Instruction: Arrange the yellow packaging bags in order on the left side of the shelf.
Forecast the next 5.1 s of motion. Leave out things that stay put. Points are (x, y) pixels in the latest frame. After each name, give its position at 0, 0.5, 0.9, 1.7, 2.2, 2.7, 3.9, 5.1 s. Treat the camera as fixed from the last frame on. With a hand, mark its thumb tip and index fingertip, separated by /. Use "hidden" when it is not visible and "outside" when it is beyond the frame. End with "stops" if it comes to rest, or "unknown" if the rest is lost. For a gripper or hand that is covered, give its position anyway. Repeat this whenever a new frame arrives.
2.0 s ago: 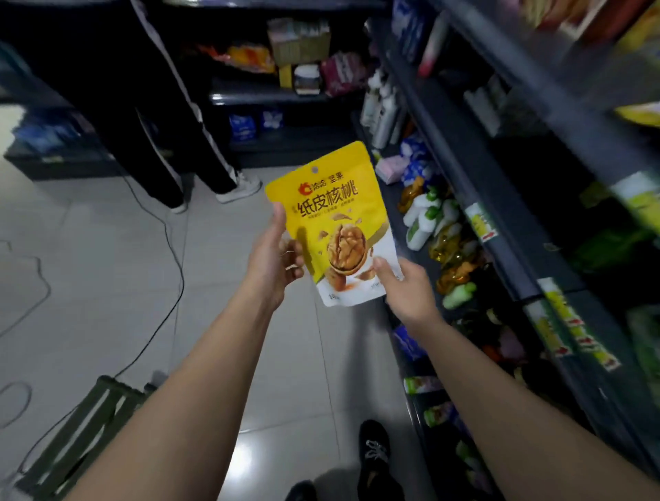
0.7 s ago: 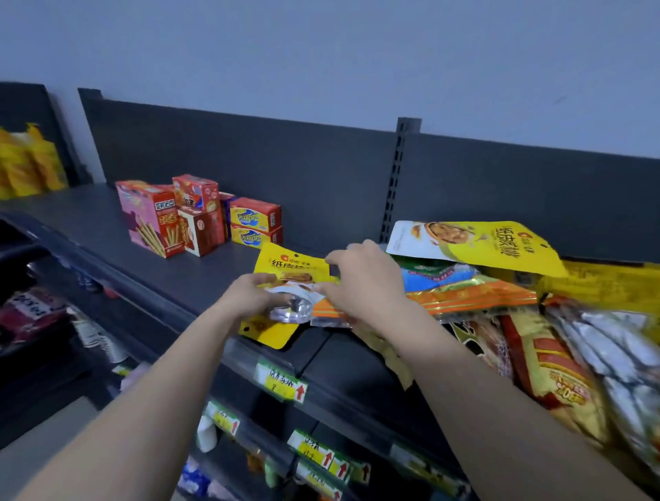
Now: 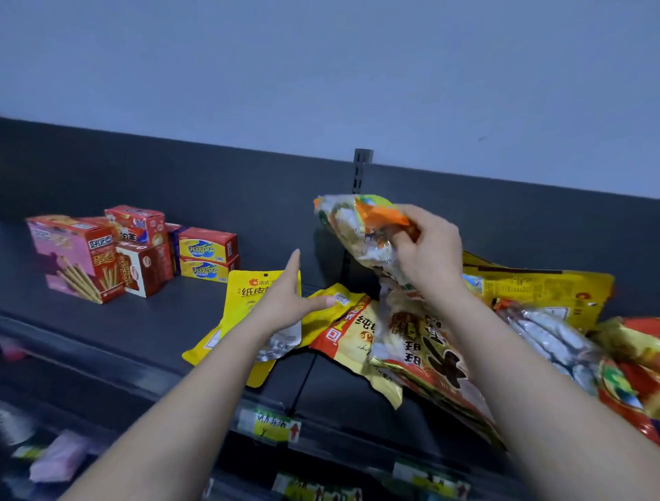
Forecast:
orange and white rice cracker bag: (366, 232) (410, 231) (513, 244) outside outside outside outside outside
left hand: (337, 298)/(298, 246) (366, 254)/(354, 246) (461, 250)/(437, 248) outside outside outside outside (475, 392)/(446, 376)
right hand: (394, 227)/(382, 208) (478, 200)/(479, 189) (636, 211)/(611, 232) outside outside outside outside (539, 415)/(508, 374)

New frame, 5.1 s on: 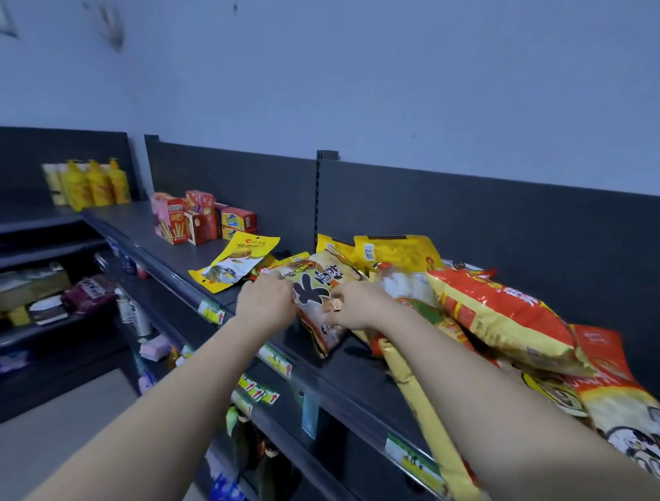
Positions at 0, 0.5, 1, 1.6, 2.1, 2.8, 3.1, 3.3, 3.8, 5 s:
gold-edged large rice cracker bag: (318, 294) (314, 286) (290, 235) (361, 171) outside hidden hidden hidden hidden hidden
yellow and red chip bag: (423, 403) (423, 403) (423, 403) (423, 403) (423, 403) (423, 403) (423, 403) (423, 403) (423, 403) (445, 403)
left hand: (294, 297)/(287, 288) (315, 280)/(288, 283) (295, 235)/(281, 238) (344, 204)/(345, 200) (642, 279)/(625, 237) outside outside outside outside (402, 326)/(377, 326)
right hand: (320, 315)/(336, 300) (323, 323)/(329, 293) (314, 263)/(342, 260) (408, 229)/(443, 214) outside unknown

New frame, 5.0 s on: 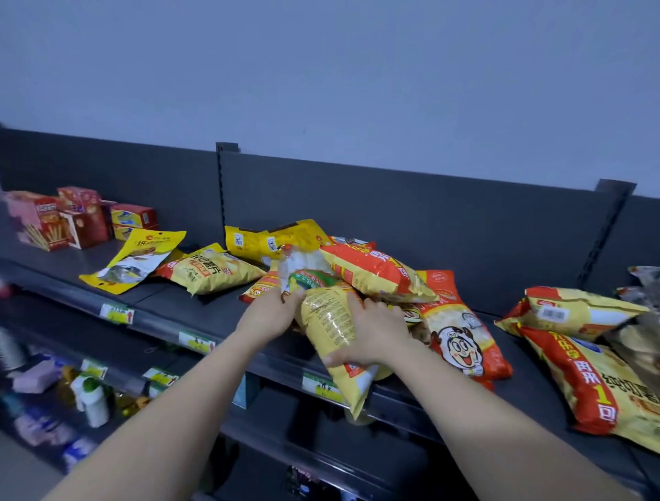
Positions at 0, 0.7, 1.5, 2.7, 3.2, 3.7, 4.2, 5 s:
red snow cracker bag: (304, 272) (297, 276) (273, 208) (470, 227) outside outside outside outside
yellow and red chip bag: (338, 336) (346, 299) (328, 314) stops
left hand: (303, 285)/(285, 292) (262, 237)/(269, 242) (210, 164)/(220, 165) (451, 224)/(416, 216) outside outside outside outside
right hand: (324, 360)/(352, 294) (338, 292)/(361, 262) (305, 266)/(314, 220) (528, 277)/(583, 215) outside outside outside outside

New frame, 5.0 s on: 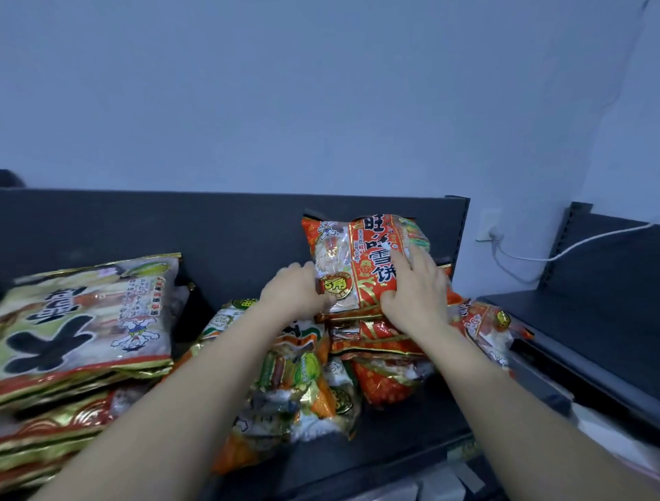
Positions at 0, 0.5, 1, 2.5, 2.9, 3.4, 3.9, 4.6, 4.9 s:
red snow cracker bag: (366, 263) (308, 263) stops
left hand: (336, 297)/(313, 276) (171, 298)/(158, 274) outside outside outside outside outside outside outside
right hand: (389, 288)/(394, 243) (246, 312)/(248, 265) outside outside outside outside outside outside outside

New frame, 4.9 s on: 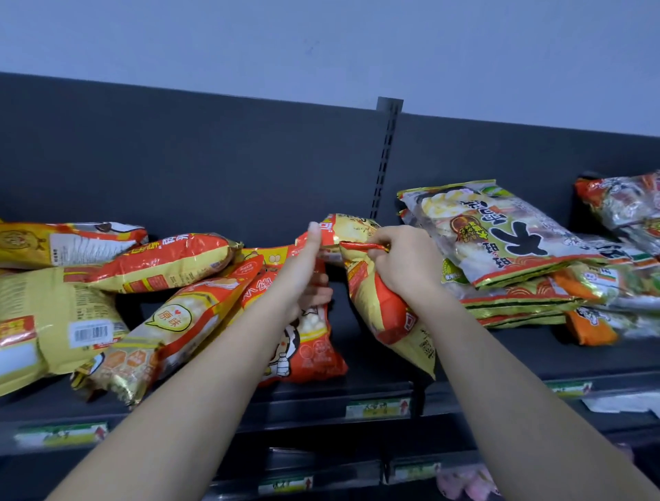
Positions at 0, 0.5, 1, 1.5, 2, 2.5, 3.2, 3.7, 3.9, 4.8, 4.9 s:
yellow and red chip bag: (160, 263) (160, 263) (160, 263) (160, 263) (160, 263) (160, 263) (160, 263) (160, 263) (184, 266) (141, 276) (141, 276)
yellow and red chip bag: (340, 233) (298, 162) (47, 147) outside outside outside stops
yellow and red chip bag: (390, 308) (338, 261) (132, 234) outside outside outside (20, 232) stops
cartoon-bee snack bag: (170, 329) (170, 329) (170, 329) (170, 329) (170, 329) (170, 329) (170, 329) (170, 329) (170, 329) (204, 315) (230, 293)
orange and red snack bag: (70, 243) (70, 243) (70, 243) (70, 243) (70, 243) (70, 243) (33, 240) (1, 145) (109, 177) (277, 257) (298, 270)
left hand: (318, 220)/(340, 260) (254, 177)/(278, 187) outside outside outside outside (44, 239)/(44, 235) (118, 224)/(129, 211) (162, 300)/(179, 251) (187, 297)/(206, 276) (206, 287)/(223, 247)
right hand: (372, 245)/(366, 236) (338, 204)/(332, 192) (132, 156)/(115, 144) outside outside outside (114, 230)/(108, 235) (132, 149)/(122, 157) (209, 172)/(203, 182) (318, 298)/(316, 254) (333, 296)/(331, 257)

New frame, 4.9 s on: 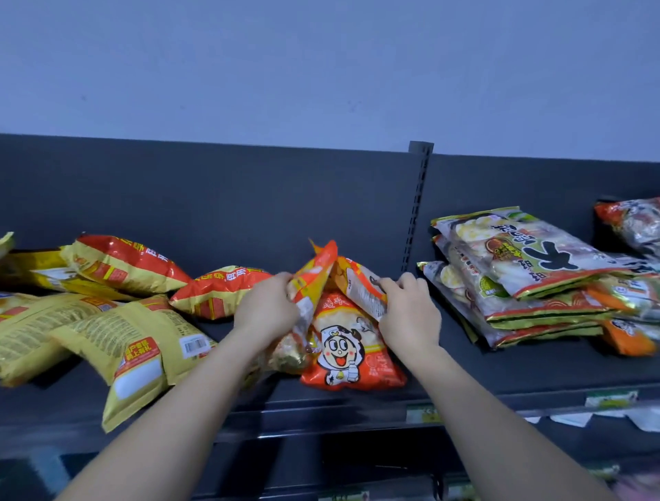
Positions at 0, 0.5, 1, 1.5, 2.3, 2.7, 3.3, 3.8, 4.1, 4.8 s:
yellow walnut pouch: (57, 273) (57, 273) (57, 273) (57, 273) (57, 273) (57, 273) (57, 273) (57, 273) (49, 281) outside
yellow and red chip bag: (134, 351) (134, 351) (134, 351) (134, 351) (147, 355) (149, 333) (124, 347) stops
yellow and red chip bag: (219, 292) (219, 292) (219, 292) (219, 292) (212, 294) (227, 277) (224, 286) stops
yellow and red chip bag: (36, 336) (36, 336) (36, 336) (36, 336) (36, 336) (36, 336) (32, 337) outside stops
cartoon-bee snack bag: (301, 308) (331, 302) (344, 305) (320, 304) (335, 303) (335, 303) (335, 303) hidden hidden hidden
orange and red snack bag: (359, 286) (400, 312) (396, 307) (370, 300) (370, 319) (370, 319) hidden hidden hidden hidden
left hand: (283, 302)/(292, 269) (314, 304)/(298, 297) (344, 295)/(308, 301) (302, 302)/(280, 309) (136, 375)/(123, 304) (142, 344)/(142, 289) (45, 321)/(24, 312) outside outside outside
right hand: (388, 309)/(383, 276) (333, 332)/(362, 290) (371, 367)/(367, 301) (357, 339)/(347, 295) (204, 319)/(222, 285) (153, 291)/(192, 274) (98, 284)/(112, 278) (49, 288)/(71, 281) (84, 279)/(81, 284) outside

